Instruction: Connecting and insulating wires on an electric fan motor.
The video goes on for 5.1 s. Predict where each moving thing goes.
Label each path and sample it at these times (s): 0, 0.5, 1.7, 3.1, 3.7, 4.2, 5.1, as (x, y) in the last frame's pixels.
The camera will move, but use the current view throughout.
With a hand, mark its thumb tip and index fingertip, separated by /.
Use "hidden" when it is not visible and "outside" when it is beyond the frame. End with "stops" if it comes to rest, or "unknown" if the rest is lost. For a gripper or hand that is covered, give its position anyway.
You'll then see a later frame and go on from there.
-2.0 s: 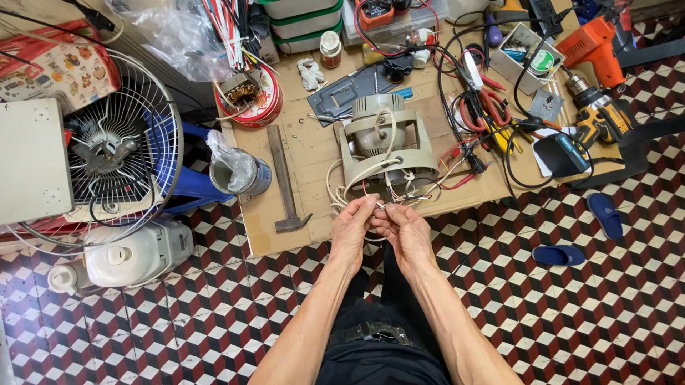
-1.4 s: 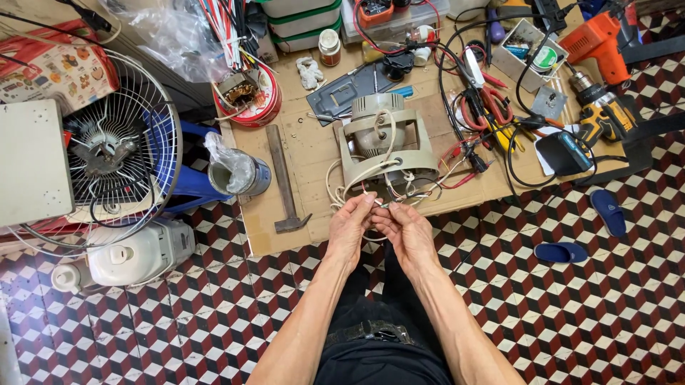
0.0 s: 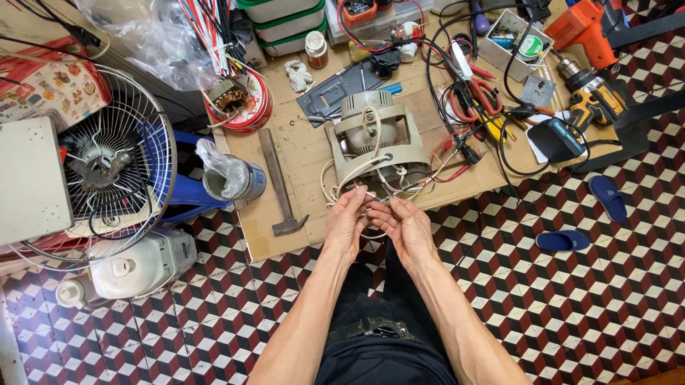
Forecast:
left hand: (361, 189)/(364, 191) (363, 194)/(368, 195) (365, 200)/(369, 202) (377, 209)/(381, 203) (369, 206)/(372, 205) (362, 203)/(369, 200) (347, 201)/(370, 202)
right hand: (396, 198)/(388, 202) (392, 195)/(385, 195) (391, 194)/(386, 199) (392, 190)/(389, 189) (398, 189)/(395, 190) (399, 189)/(396, 188) (438, 220)/(429, 214)

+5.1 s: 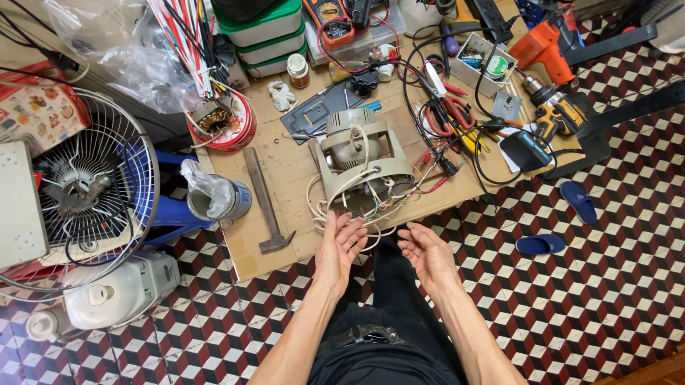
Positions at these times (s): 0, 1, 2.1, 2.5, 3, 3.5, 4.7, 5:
blue lighter: (371, 107) (371, 107) (371, 107) (371, 107) (371, 107) (371, 107) (371, 107) (373, 86)
black pedestal fan: hidden outside outside outside outside (661, 97) stops
left hand: (329, 215)/(351, 215) (421, 245)/(424, 247) outside outside outside outside (416, 211)/(422, 203) (390, 204)/(397, 195)
right hand: (417, 230)/(409, 225) (532, 235)/(522, 228) outside outside outside outside (383, 94)/(379, 86) (384, 86)/(380, 73)

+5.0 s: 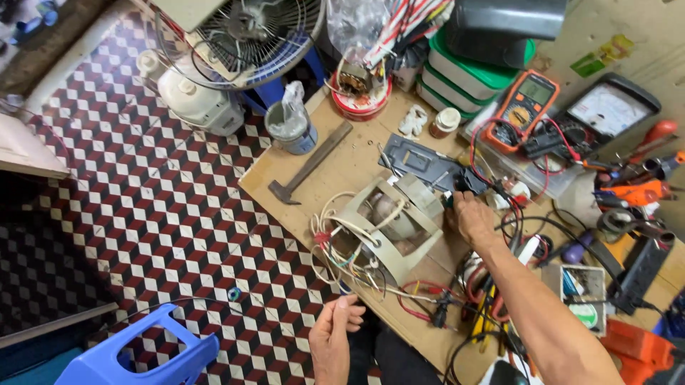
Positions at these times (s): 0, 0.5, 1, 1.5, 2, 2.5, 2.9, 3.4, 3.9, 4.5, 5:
blue lighter: (447, 199) (481, 304) (499, 330) outside outside outside outside hidden hidden outside outside
left hand: (342, 302)/(357, 301) (423, 305)/(436, 312) (472, 301)/(482, 312) (527, 377)/outside outside outside outside unknown
right hand: (450, 210)/(457, 198) (499, 296)/(488, 276) (534, 324)/(530, 301) outside outside outside outside unknown

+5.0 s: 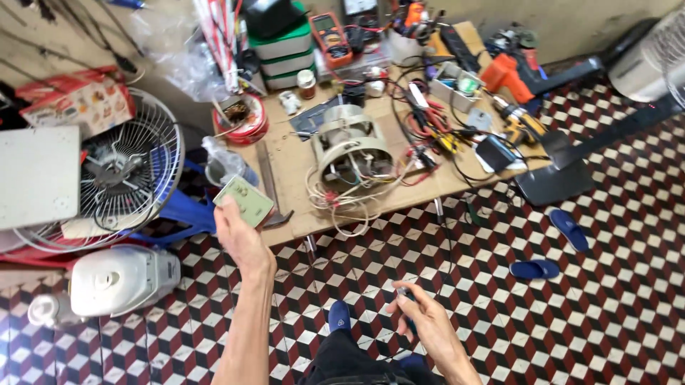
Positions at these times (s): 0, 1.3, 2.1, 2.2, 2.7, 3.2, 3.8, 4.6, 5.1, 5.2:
blue lighter: (407, 310) (355, 225) (360, 225) (361, 226) (360, 224) (357, 227) (356, 218) (353, 232) stops
small pale green box: (245, 201) (258, 239) stops
fan motor wires: (348, 203) (318, 202) (330, 210) stops
left hand: (224, 200)/(238, 195) (325, 216)/(322, 206) (330, 219)/(327, 217) (331, 220)/(329, 218) (336, 214)/(334, 215) (337, 215)/(335, 215) (327, 217)/(326, 212) stops
right hand: (400, 295)/(392, 288) (348, 207)/(344, 215) (351, 211)/(350, 213) (351, 210)/(350, 213) (351, 208)/(350, 211) (349, 211)/(346, 215) (346, 207)/(345, 212) (354, 215)/(345, 227) stops

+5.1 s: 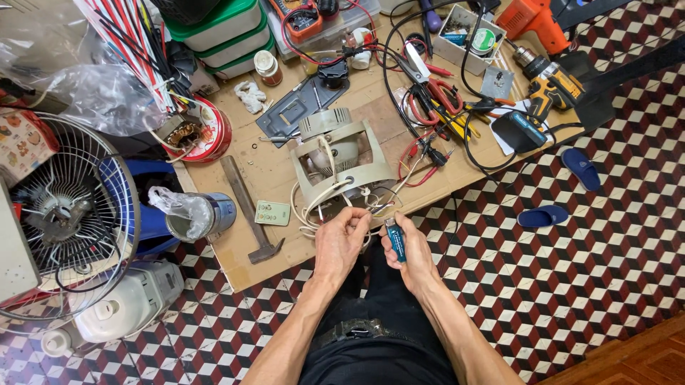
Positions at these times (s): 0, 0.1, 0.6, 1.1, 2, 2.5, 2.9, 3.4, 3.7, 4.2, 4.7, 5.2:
blue lighter: (396, 241) (401, 244) (376, 226) (379, 245) (359, 231) (361, 232) (359, 227) (371, 238) (363, 245) (353, 244) stops
fan motor wires: (371, 211) (370, 210) (333, 237) (348, 256) (352, 260) (352, 259) (349, 257) (346, 259) stops
left hand: (367, 218)/(365, 216) (366, 220)/(363, 217) (332, 247)/(329, 241) (365, 268)/(363, 254) (366, 259)/(367, 251) (366, 261)/(368, 254) (362, 259)/(362, 253) (357, 268)/(357, 259) (351, 271)/(352, 263) stops
right hand: (400, 214)/(384, 233) (403, 218)/(389, 231) (367, 240)/(368, 235) (368, 259)/(369, 260) (355, 248)/(361, 248) (358, 248)/(365, 247) (353, 242)/(362, 241) (349, 234)/(356, 240) (343, 242)/(367, 249) (343, 235)/(357, 250) stops

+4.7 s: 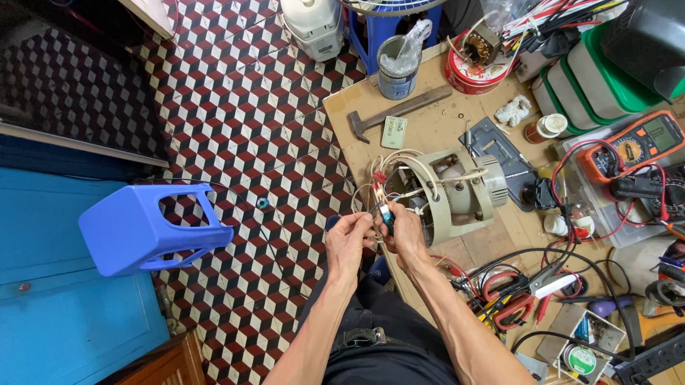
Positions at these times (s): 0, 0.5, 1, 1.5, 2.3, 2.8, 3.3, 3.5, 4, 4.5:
blue lighter: (385, 215) (386, 215) (387, 215) (385, 220) (385, 221) (385, 225) (385, 230) (386, 229) (394, 232) (407, 243)
fan motor wires: (374, 209) (373, 208) (373, 208) (373, 212) (374, 214) (373, 217) (372, 220) (373, 220) (375, 222) (383, 226)
left hand: (368, 217)/(370, 217) (368, 217)/(371, 217) (368, 218)/(371, 217) (366, 220)/(360, 209) (371, 226)/(359, 212) (371, 228)/(358, 213) (373, 230)/(358, 213) (374, 231)/(359, 214) (371, 230)/(363, 217) (388, 246)/(377, 229)
right hand: (394, 204)/(380, 222) (394, 204)/(381, 221) (395, 203)/(382, 219) (393, 208)/(382, 229) (393, 209)/(382, 230) (393, 211)/(381, 231) (391, 213)/(383, 236) (393, 213)/(386, 237) (399, 214)/(387, 236) (407, 222)/(399, 228)

